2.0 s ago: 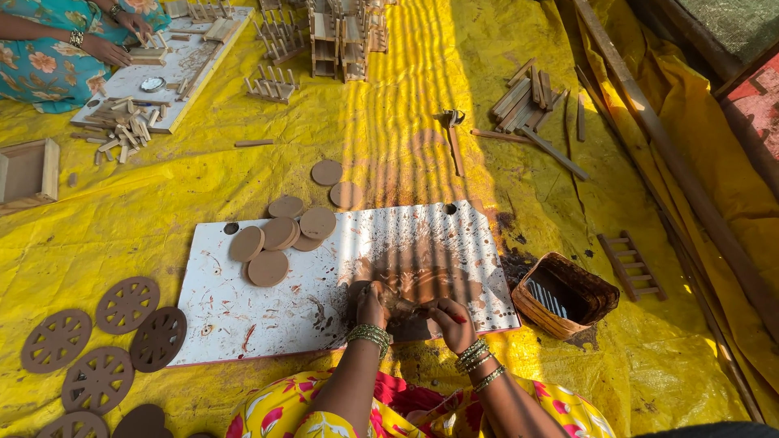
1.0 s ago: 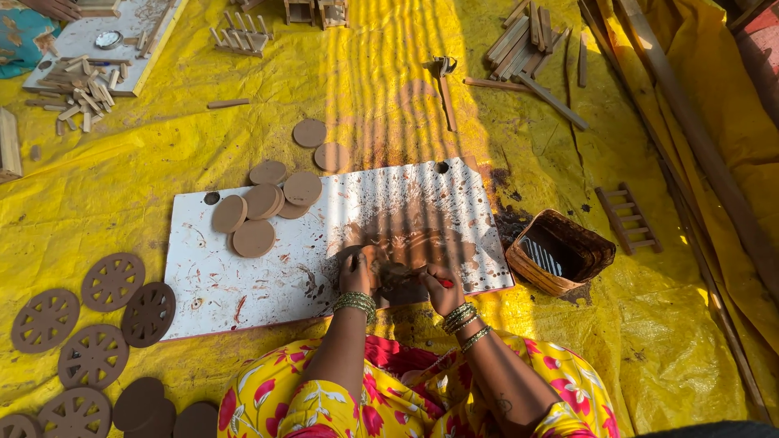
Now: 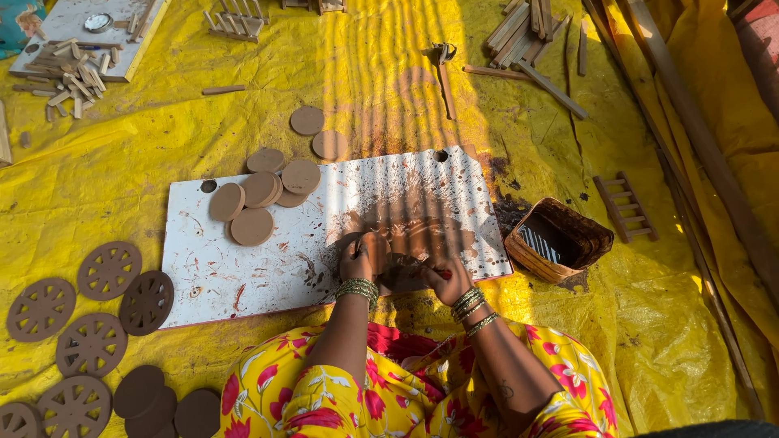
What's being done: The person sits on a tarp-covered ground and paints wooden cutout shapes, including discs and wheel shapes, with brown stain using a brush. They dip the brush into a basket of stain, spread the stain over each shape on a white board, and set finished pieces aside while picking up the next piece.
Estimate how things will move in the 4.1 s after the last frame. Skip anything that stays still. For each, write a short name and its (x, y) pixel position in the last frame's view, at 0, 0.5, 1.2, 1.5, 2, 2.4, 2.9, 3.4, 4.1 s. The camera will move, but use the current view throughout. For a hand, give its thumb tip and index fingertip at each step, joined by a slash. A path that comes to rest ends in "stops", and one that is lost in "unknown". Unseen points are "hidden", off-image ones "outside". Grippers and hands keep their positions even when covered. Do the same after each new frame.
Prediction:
red-handled paintbrush: (425, 268) (457, 257) (444, 267) (456, 255) (444, 257) (425, 246) (418, 273) (440, 243) (455, 245)
solid round wooden disc: (369, 249) (365, 222) (329, 240) (345, 235) (343, 244) (369, 245) (374, 247) (371, 245) (381, 246)
left hand: (362, 235)/(358, 237) (311, 229)/(348, 207) (291, 245)/(317, 220) (307, 238)/(331, 219) (312, 238)/(334, 226) (342, 227)/(363, 222) (346, 233)/(365, 223) (346, 230)/(361, 220) (361, 236)/(356, 209)
right hand: (425, 271)/(422, 271) (486, 253)/(471, 251) (448, 267)/(450, 258) (458, 253)/(459, 250) (451, 262)/(449, 256) (460, 260)/(445, 255) (424, 277)/(416, 270) (454, 253)/(444, 245) (475, 250)/(464, 248)

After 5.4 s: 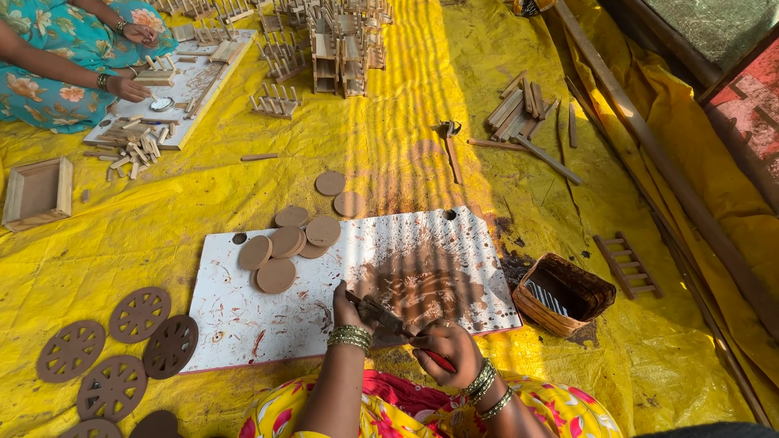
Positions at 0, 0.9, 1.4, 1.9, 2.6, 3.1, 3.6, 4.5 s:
red-handled paintbrush: (404, 333) (422, 315) (432, 296) (425, 301) (429, 306) (438, 305) (454, 308) (470, 309)
solid round wooden disc: (363, 308) (354, 291) (384, 281) (385, 285) (388, 282) (382, 278) (157, 408) outside
left hand: (342, 279)/(359, 286) (326, 280)/(360, 283) (363, 274)/(379, 278) (367, 276)/(383, 277) (371, 281)/(385, 276) (362, 272)/(382, 265) (139, 426)/(159, 404) outside
right hand: (422, 354)/(416, 343) (440, 328)/(438, 321) (454, 315)/(446, 309) (438, 325)/(433, 315) (447, 318)/(440, 314) (450, 309)/(444, 306) (458, 292)/(457, 295) (492, 303)/(490, 301)

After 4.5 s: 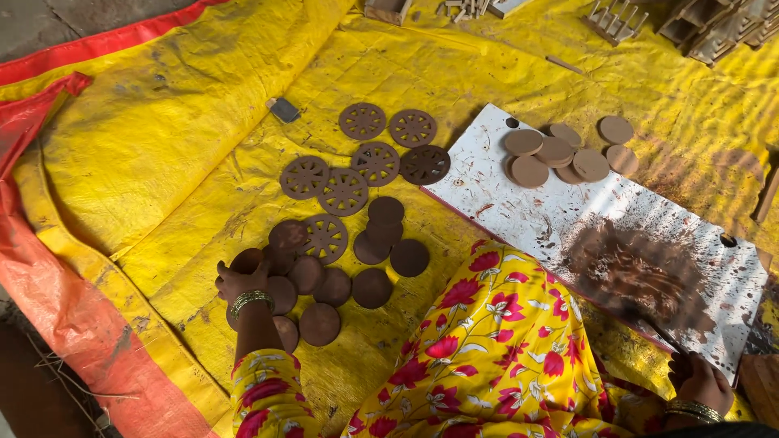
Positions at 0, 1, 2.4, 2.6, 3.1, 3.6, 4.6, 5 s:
red-handled paintbrush: (663, 333) (650, 334) (767, 395) (770, 388) (774, 390) (766, 388) (766, 389) (769, 395)
left hand: (262, 262)/(215, 260) (503, 234)/(501, 211) (557, 244)/(553, 231) (563, 246)/(558, 231) (567, 249)/(563, 234) (567, 251)/(562, 236) (568, 257)/(566, 240) (570, 259)/(566, 241)
right hand: (700, 347)/(694, 343) (687, 351)/(678, 345) (764, 385)/(765, 387) (764, 385)/(764, 387) (766, 387)/(764, 388) (767, 387)/(761, 388) outside/(769, 390) outside/(771, 394)

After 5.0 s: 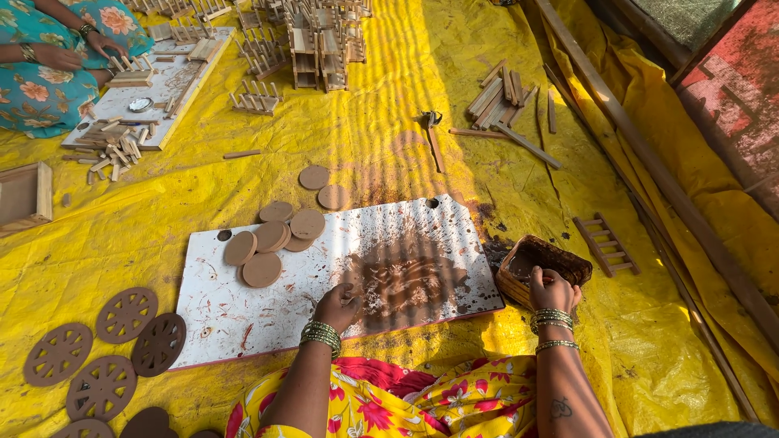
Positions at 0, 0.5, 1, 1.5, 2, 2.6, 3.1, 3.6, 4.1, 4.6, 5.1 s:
red-handled paintbrush: (536, 275) (535, 275) (535, 278) (560, 285) (553, 281) (546, 280) (566, 283) (554, 293) (551, 284) (594, 272) (403, 305)
solid round wooden disc: (262, 269) (262, 269) (262, 269) (264, 269) (274, 270) (326, 268) (372, 305) (358, 307) (370, 296) (349, 277) (363, 275)
left hand: (363, 297)/(352, 282) (365, 297)/(354, 283) (307, 277)/(289, 269) (286, 280)/(242, 268) (300, 286)/(253, 266) (345, 263)/(301, 253) (372, 292)/(381, 272) (365, 287)/(374, 269) (373, 279)/(384, 262) (326, 273)/(349, 254) (331, 276)/(355, 256)
right hand: (537, 264)/(537, 272) (535, 263)/(538, 269) (533, 269)/(536, 273) (559, 274)/(558, 280) (565, 271)/(561, 275) (569, 269)/(568, 272) (590, 300)/(580, 291) (572, 284)/(562, 282) (575, 281)/(560, 281) (622, 315)/(603, 298) (433, 312)/(427, 307)

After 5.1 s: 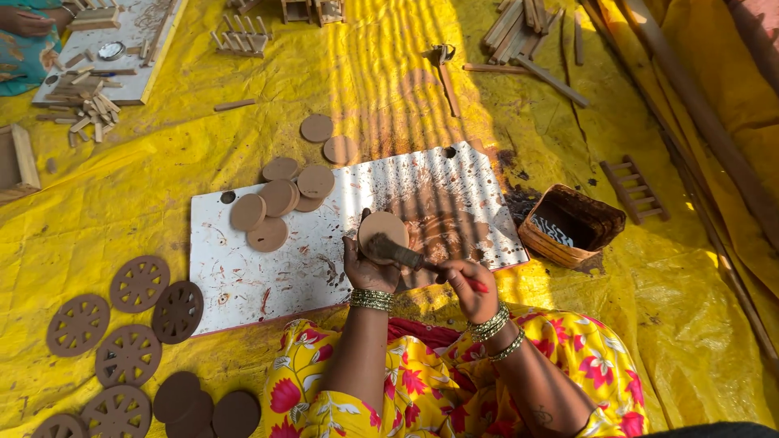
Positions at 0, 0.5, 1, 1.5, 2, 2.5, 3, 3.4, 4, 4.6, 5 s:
red-handled paintbrush: (422, 263) (440, 255) (439, 251) (422, 272) (433, 249) (417, 265) (430, 252) (418, 263) (444, 246) (448, 246) (458, 240)
solid round wooden disc: (382, 237) (389, 244) (397, 244) (382, 234) (383, 237) (361, 231) (368, 233) (373, 242) (399, 239) (375, 231) (397, 238)
left hand: (345, 236)/(368, 213) (358, 240)/(379, 226) (361, 234)/(382, 218) (352, 231)/(374, 215) (348, 231)/(367, 211) (335, 233)/(352, 211) (333, 230)/(355, 216) (342, 227)/(356, 223) (411, 240)/(393, 239) (376, 236)/(371, 232) (392, 245)/(383, 231)
right hand: (455, 269)/(447, 264) (455, 270)/(448, 267) (457, 265)/(450, 260) (449, 274)/(442, 270) (452, 266)/(445, 262) (449, 265)/(439, 264) (457, 262)/(444, 259) (448, 271)/(439, 269) (461, 251)/(452, 252) (452, 248)/(448, 247) (464, 248)/(459, 243)

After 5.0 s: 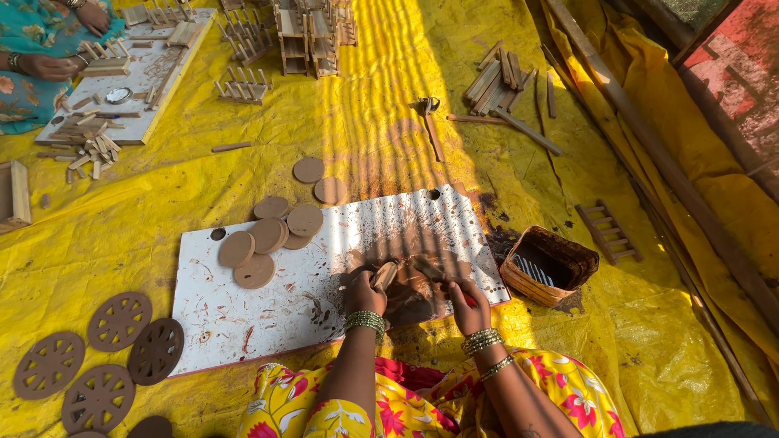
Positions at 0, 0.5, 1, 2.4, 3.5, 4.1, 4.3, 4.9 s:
red-handled paintbrush: (443, 279) (419, 296) (430, 287) (427, 290) (426, 290) (413, 297) (432, 283) (414, 296)
right hand: (449, 286)/(444, 282) (432, 297)/(429, 294) (434, 295)/(432, 298) (436, 293)/(432, 294) (431, 294)/(429, 296) (428, 296)/(427, 296) (434, 290)/(432, 290) (422, 302)/(422, 298)

